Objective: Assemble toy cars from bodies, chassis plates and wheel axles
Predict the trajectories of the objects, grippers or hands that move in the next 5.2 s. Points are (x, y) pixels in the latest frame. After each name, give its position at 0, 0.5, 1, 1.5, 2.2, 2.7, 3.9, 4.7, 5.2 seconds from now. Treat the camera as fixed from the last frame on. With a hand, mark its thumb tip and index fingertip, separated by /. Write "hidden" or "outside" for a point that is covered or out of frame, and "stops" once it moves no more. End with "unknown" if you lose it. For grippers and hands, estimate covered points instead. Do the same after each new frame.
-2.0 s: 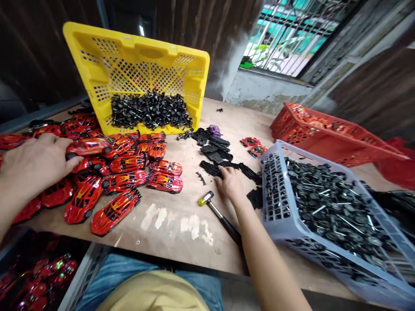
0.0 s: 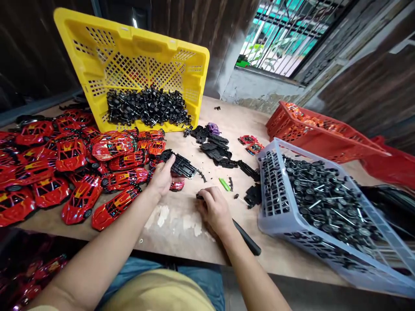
black chassis plate: (178, 164) (177, 163) (178, 164) (179, 166) (186, 173) (181, 168) (185, 188) (184, 181) (182, 178)
red car body shell: (255, 149) (255, 149) (255, 149) (255, 149) (255, 149) (255, 149) (255, 149) (256, 144) (234, 151)
wheel axle with black wheels: (200, 197) (194, 196) (192, 171) (191, 173) (196, 185) (189, 180) (184, 203) (186, 192) (183, 190)
wheel axle with black wheels: hidden hidden hidden hidden hidden (246, 200) (193, 172) (183, 168) (182, 164)
left hand: (179, 155)/(179, 163) (181, 160)/(180, 165) (184, 163)/(184, 170) (183, 164)/(184, 168) (190, 172)/(191, 175) (187, 164)/(187, 162) (187, 163)/(200, 180) (178, 160)/(188, 161) (178, 157)/(185, 158)
right hand: (201, 198)/(197, 194) (195, 197)/(196, 197) (190, 172)/(192, 170) (191, 173)/(191, 170) (199, 171)/(199, 164) (244, 199)/(240, 201) (197, 176)/(198, 177) (240, 142)/(244, 140) (238, 146)/(237, 143)

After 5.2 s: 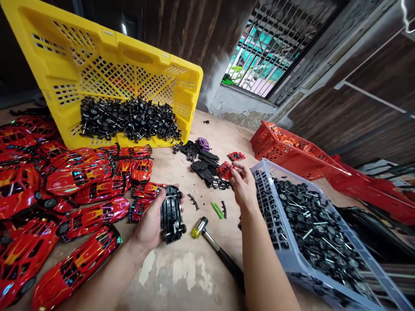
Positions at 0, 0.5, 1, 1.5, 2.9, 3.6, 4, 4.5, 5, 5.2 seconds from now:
black chassis plate: (172, 214) (171, 216) (172, 213) (175, 214) (189, 206) (192, 210) (190, 217) (192, 223) (193, 227) (194, 228)
red car body shell: (226, 171) (202, 210) (206, 201) (182, 220) (190, 223) (198, 226) (195, 227) (197, 237) (201, 247) (200, 242)
left hand: (167, 188)/(175, 186) (168, 191)/(178, 187) (167, 189)/(178, 187) (169, 197)/(180, 183) (191, 214)/(190, 205) (193, 216)/(196, 208) (195, 222)/(196, 213) (198, 232)/(198, 217) (199, 237)/(199, 235) (201, 233)/(200, 228)
right hand: (231, 169)/(229, 165) (201, 212)/(203, 206) (203, 206)/(206, 194) (186, 226)/(188, 203) (194, 213)/(196, 208) (199, 215)/(200, 204) (198, 218)/(198, 216) (205, 228)/(205, 221) (193, 209)/(194, 221) (201, 206)/(204, 223)

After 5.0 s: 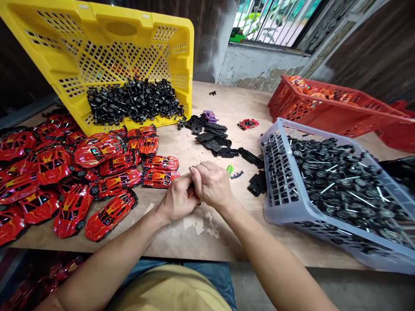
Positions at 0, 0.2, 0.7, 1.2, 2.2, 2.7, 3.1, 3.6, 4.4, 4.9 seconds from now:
black chassis plate: (193, 184) (194, 185) (195, 187) (193, 210) (193, 212) (190, 217) (192, 221) (195, 220) (195, 218) (191, 216)
red car body shell: (192, 191) (191, 187) (197, 189) (194, 217) (193, 217) (190, 223) (194, 225) (196, 225) (197, 224) (194, 221)
left hand: (199, 191)/(198, 189) (202, 189)/(200, 185) (205, 189)/(201, 182) (192, 219)/(190, 202) (190, 218)/(189, 213) (183, 231)/(191, 209) (186, 230)/(192, 221) (187, 233)/(193, 214) (191, 224)/(193, 216) (189, 224)/(191, 209)
right hand: (189, 167)/(193, 179) (196, 163)/(201, 179) (220, 154)/(212, 175) (196, 218)/(199, 213) (197, 216)/(198, 214) (186, 226)/(188, 217) (187, 226)/(193, 224) (191, 238)/(196, 218) (195, 226)/(195, 220) (193, 223)/(189, 217)

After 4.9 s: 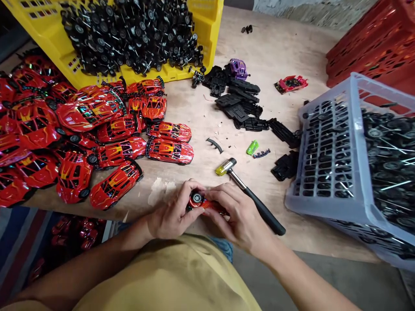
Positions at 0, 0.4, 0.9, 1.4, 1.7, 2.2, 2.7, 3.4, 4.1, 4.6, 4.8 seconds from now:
black chassis plate: (204, 199) (199, 193) (203, 204) (202, 202) (210, 203) (206, 201) (211, 198) (220, 195) (203, 192) stops
red car body shell: (207, 205) (195, 202) (204, 197) (203, 198) (210, 198) (203, 193) (209, 192) (219, 191) (200, 204) stops
small yellow-tipped mallet: (250, 195) (250, 195) (250, 195) (250, 195) (250, 195) (250, 195) hidden hidden (253, 193) (308, 239) (279, 230)
left hand: (202, 206)/(205, 191) (204, 204)/(202, 177) (197, 209)/(205, 184) (200, 203)/(206, 199) (199, 203)/(206, 199) (211, 213)/(208, 187) (203, 201)/(202, 207) (216, 201)/(217, 189) (205, 190)/(193, 188) stops
right hand: (207, 207)/(203, 200) (207, 207)/(203, 202) (212, 207)/(211, 195) (209, 206)/(208, 198) (217, 206)/(218, 196) (209, 219)/(228, 187) (190, 187)/(199, 182) (211, 213)/(218, 180) (250, 190)/(253, 189) (274, 231)/(259, 226) (262, 226)/(255, 229)

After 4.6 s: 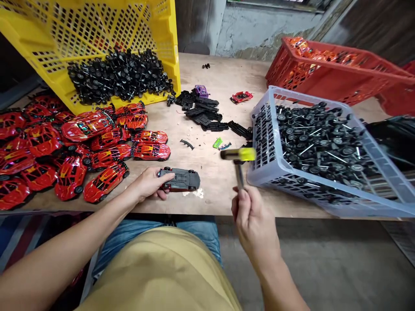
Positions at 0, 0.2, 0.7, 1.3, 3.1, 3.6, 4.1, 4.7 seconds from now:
black chassis plate: (180, 179) (179, 179) (179, 179) (189, 180) (85, 138) (88, 143) (97, 141) (133, 153)
red car body shell: (178, 188) (178, 188) (179, 189) (188, 201) (91, 146) (85, 140) (96, 138) (136, 154)
small yellow-tipped mallet: (241, 186) (228, 188) (210, 193) (208, 180) (187, 147) stops
left hand: (177, 174)/(170, 179) (177, 174)/(170, 178) (176, 174)/(171, 178) (199, 183)/(196, 198) (67, 141)/(70, 134) (69, 142)/(64, 152) (81, 136)/(75, 146) (127, 160)/(127, 153)
right hand: (227, 192)/(221, 195) (223, 193)/(221, 200) (207, 191)/(210, 199) (206, 180)/(206, 187) unknown

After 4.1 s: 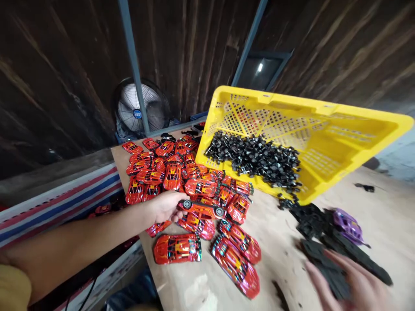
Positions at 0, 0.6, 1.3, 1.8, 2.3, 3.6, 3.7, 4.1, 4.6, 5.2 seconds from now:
black chassis plate: (201, 213) (226, 276) (220, 282) (235, 300) outside outside outside outside outside outside
red car body shell: (202, 210) (229, 283) (222, 289) (240, 289) outside outside outside outside outside outside
left hand: (193, 197)/(186, 205) (214, 274)/(220, 266) (214, 278)/(220, 280) outside/(238, 292) outside/(221, 305) outside outside outside outside outside

